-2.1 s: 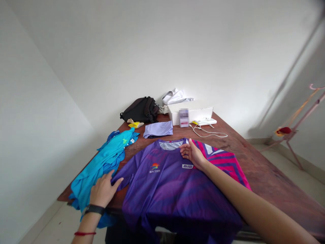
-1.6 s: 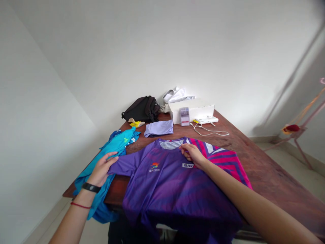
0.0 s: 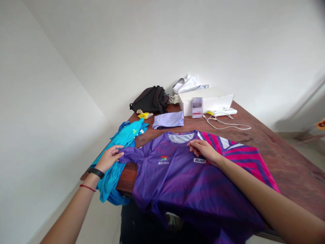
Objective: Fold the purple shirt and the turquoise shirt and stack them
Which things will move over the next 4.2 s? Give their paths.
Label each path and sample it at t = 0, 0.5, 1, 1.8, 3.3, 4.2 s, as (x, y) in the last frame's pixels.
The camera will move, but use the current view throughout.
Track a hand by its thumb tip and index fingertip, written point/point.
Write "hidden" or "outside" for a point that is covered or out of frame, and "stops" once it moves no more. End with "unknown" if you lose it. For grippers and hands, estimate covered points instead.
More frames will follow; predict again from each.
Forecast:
purple shirt with a pink-striped sleeve: (190, 181) (189, 181) (190, 180) (185, 182) (165, 193) (163, 195)
left hand: (125, 153)/(124, 148) (124, 159)/(125, 154) (128, 163)/(134, 152) (118, 152)/(120, 140) (117, 147)/(122, 137) (118, 174)/(127, 167)
right hand: (189, 143)/(188, 146) (188, 143)/(188, 147) (188, 142)/(187, 147) (186, 145)/(186, 149) (136, 216)/(127, 200) (131, 195)/(131, 191)

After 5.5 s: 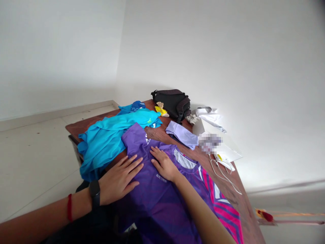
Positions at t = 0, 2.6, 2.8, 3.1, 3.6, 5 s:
purple shirt with a pink-striped sleeve: (168, 207) (173, 208) (176, 207) (176, 206) (186, 205) (182, 204)
right hand: (153, 161)/(149, 152) (154, 138)/(153, 138) (154, 138)/(153, 138) (156, 137)/(154, 136) (152, 126)/(151, 137) (169, 135)/(171, 142)

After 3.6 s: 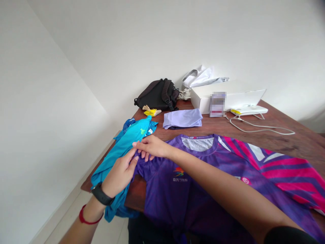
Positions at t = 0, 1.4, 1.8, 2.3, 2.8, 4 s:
left hand: (139, 156)/(140, 145) (166, 179)/(172, 168) (186, 210)/(191, 192) (175, 203)/(170, 181) (169, 195)/(161, 171) (159, 170)/(158, 157)
right hand: (131, 144)/(139, 153) (161, 135)/(164, 142) (176, 139)/(178, 145) (172, 145)/(175, 140) (178, 152)/(175, 154) (168, 146)/(166, 148)

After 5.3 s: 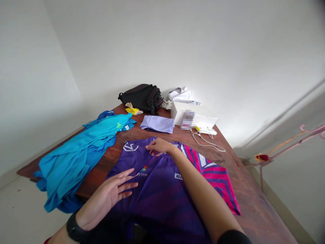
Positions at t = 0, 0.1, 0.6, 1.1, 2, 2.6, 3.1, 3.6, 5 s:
left hand: (125, 175)/(134, 169) (125, 175)/(134, 170) (122, 169)/(127, 168) (132, 162)/(137, 151) (117, 179)/(123, 169) (111, 179)/(117, 178) (108, 180)/(114, 181) (104, 183)/(110, 185) (145, 143)/(143, 140)
right hand: (145, 148)/(149, 152) (146, 148)/(150, 152) (147, 151)/(153, 155) (150, 153)/(156, 156) (141, 152)/(143, 151) (128, 144)/(126, 139) (128, 144)/(128, 144) (130, 144)/(129, 145) (185, 148)/(187, 149)

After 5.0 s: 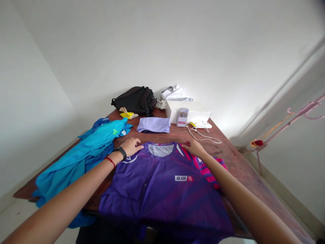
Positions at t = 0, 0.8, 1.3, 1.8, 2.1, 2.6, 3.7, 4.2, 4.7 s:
purple shirt with a pink-striped sleeve: (164, 191) (161, 180) (163, 177) (163, 177) (162, 177) (163, 179) (160, 177) stops
left hand: (143, 146)/(141, 144) (144, 138)/(142, 139) (152, 153)/(152, 142) (149, 160)/(147, 147) (136, 161)/(131, 149) (146, 163)/(140, 150) (206, 188)/(209, 174) (207, 188)/(209, 171) (206, 182)/(206, 165)
right hand: (183, 145)/(185, 146) (185, 141)/(187, 143) (193, 143)/(200, 148) (212, 150)/(217, 153) (213, 150)/(214, 150) (215, 150)/(221, 154) (220, 155)/(215, 152) (223, 153)/(218, 148) (222, 155)/(227, 161)

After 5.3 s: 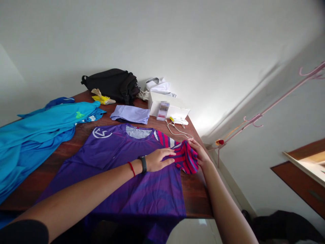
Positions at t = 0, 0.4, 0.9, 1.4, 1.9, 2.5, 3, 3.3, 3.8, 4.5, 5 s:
left hand: (176, 161)/(178, 155) (174, 149)/(177, 149) (176, 157)/(166, 141) (167, 152)/(170, 146) (163, 165)/(173, 165) (165, 168)/(164, 162) (165, 168)/(159, 166) (165, 164)/(164, 159) (165, 166)/(155, 163) (161, 152)/(159, 147) (155, 146)/(158, 139)
right hand: (188, 142)/(188, 141) (182, 143)/(180, 135) (173, 151)/(172, 135) (176, 144)/(174, 137) (172, 150)/(170, 144) (172, 153)/(169, 145) (174, 152)/(169, 144) (171, 152)/(169, 146) (170, 162)/(170, 163) (173, 166)/(174, 165) (173, 167)/(175, 167)

